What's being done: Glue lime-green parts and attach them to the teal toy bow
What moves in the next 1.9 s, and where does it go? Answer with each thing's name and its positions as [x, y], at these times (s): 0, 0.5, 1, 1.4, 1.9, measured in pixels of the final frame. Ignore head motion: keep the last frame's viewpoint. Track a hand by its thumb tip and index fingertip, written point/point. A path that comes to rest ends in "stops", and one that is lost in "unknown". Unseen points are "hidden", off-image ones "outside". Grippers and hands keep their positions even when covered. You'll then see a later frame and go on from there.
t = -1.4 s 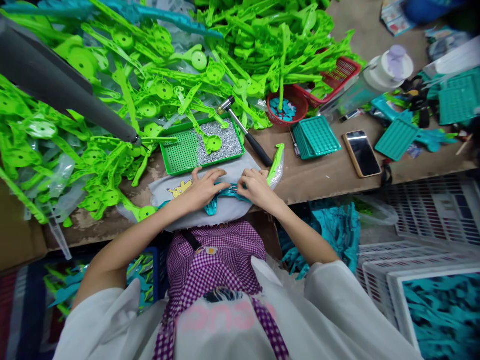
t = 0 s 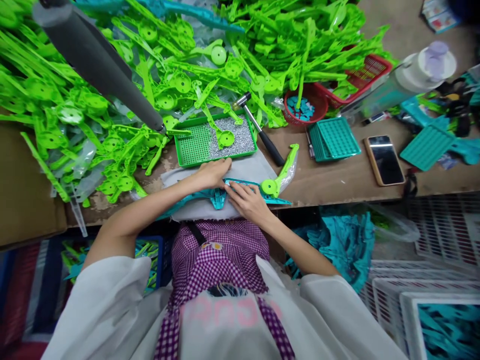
left hand: [225, 186]/[229, 170] [224, 186]/[228, 173] [221, 200]/[226, 190] [226, 207]/[225, 186] [226, 201]/[227, 187]
right hand: [231, 199]/[224, 187] [234, 198]/[225, 187] [231, 197]/[225, 187] [228, 192]/[224, 185] [232, 184]/[223, 177]

